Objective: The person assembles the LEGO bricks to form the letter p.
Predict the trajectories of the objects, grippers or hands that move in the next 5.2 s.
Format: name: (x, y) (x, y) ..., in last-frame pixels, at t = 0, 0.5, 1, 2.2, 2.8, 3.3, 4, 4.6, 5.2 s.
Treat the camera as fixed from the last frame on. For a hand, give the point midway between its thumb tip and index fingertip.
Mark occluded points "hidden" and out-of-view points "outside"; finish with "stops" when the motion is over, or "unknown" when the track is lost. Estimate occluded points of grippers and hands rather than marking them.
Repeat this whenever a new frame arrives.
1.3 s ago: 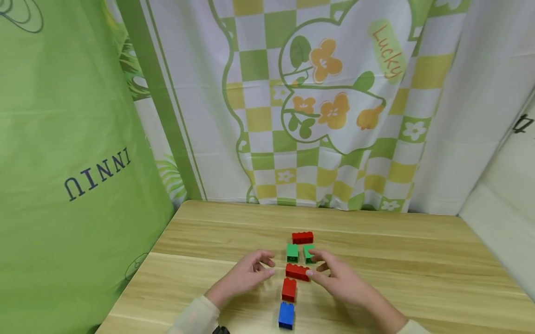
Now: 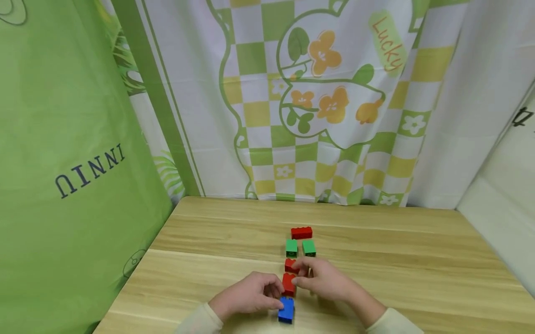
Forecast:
blue square brick: (286, 310) (286, 310) (286, 310) (277, 302) (273, 298) (272, 295) (273, 294) (276, 291) (276, 292)
red square brick: (288, 284) (289, 284) (289, 284) (288, 281) (284, 273) (283, 273) (285, 268) (294, 259) (294, 267)
left hand: (287, 298) (287, 302) (288, 304) (279, 298) (276, 294) (275, 292) (275, 292) (278, 289) (278, 288)
right hand: (295, 273) (293, 279) (294, 280) (299, 282) (287, 272) (291, 275) (292, 272) (302, 258) (297, 264)

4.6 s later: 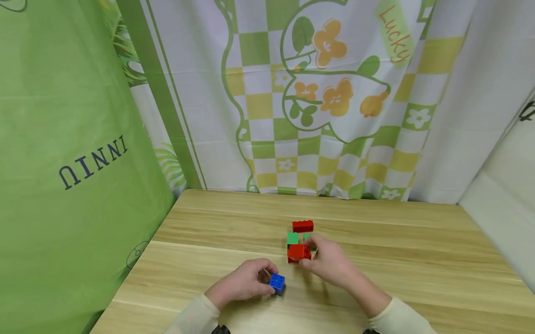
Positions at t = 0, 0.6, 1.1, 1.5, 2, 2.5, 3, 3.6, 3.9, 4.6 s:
red square brick: (296, 252) (295, 260) (287, 270) (284, 273) stops
right hand: (304, 252) (298, 257) (289, 268) (286, 272) (284, 274) stops

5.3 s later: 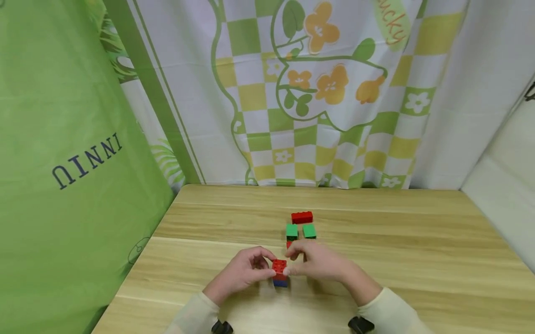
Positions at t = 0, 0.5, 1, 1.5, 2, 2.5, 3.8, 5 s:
long red brick: (292, 246) (292, 246) (290, 245) (290, 251) (292, 251) (294, 249) (282, 254) (281, 259)
right hand: (289, 261) (302, 240) (303, 243) (307, 253) (303, 249) (305, 253) (297, 258) (292, 262)

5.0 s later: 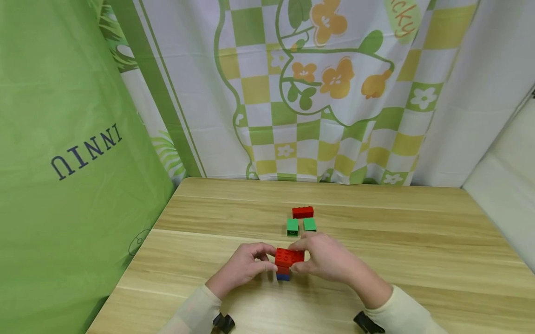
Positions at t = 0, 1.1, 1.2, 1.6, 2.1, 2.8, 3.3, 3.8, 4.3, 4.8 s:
right hand: (293, 258) (293, 259) (293, 259) (292, 259) (293, 260) (293, 258) (314, 223) (313, 219) (313, 221) (314, 233)

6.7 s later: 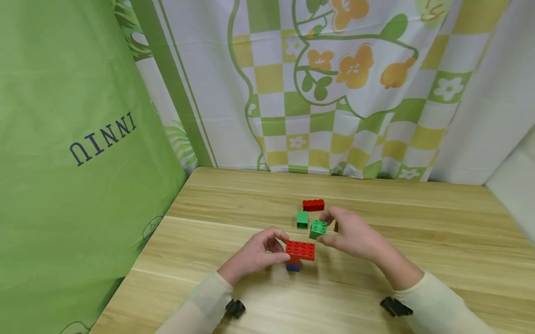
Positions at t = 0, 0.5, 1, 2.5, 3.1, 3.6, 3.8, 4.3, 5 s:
green square brick: (318, 229) (305, 234) (297, 238) (294, 241) stops
right hand: (322, 231) (308, 236) (300, 241) (299, 245) (298, 246) (299, 246) (299, 246) (299, 246) (310, 210)

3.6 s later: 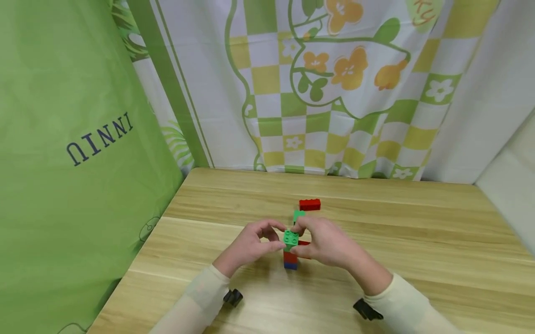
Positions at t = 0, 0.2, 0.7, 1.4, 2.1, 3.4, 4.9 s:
green square brick: (298, 215) (298, 215) (298, 215) (298, 215) (298, 219) (317, 234) (315, 236)
right hand: (296, 244) (296, 245) (296, 244) (306, 209) (302, 219) (317, 239) (315, 247)

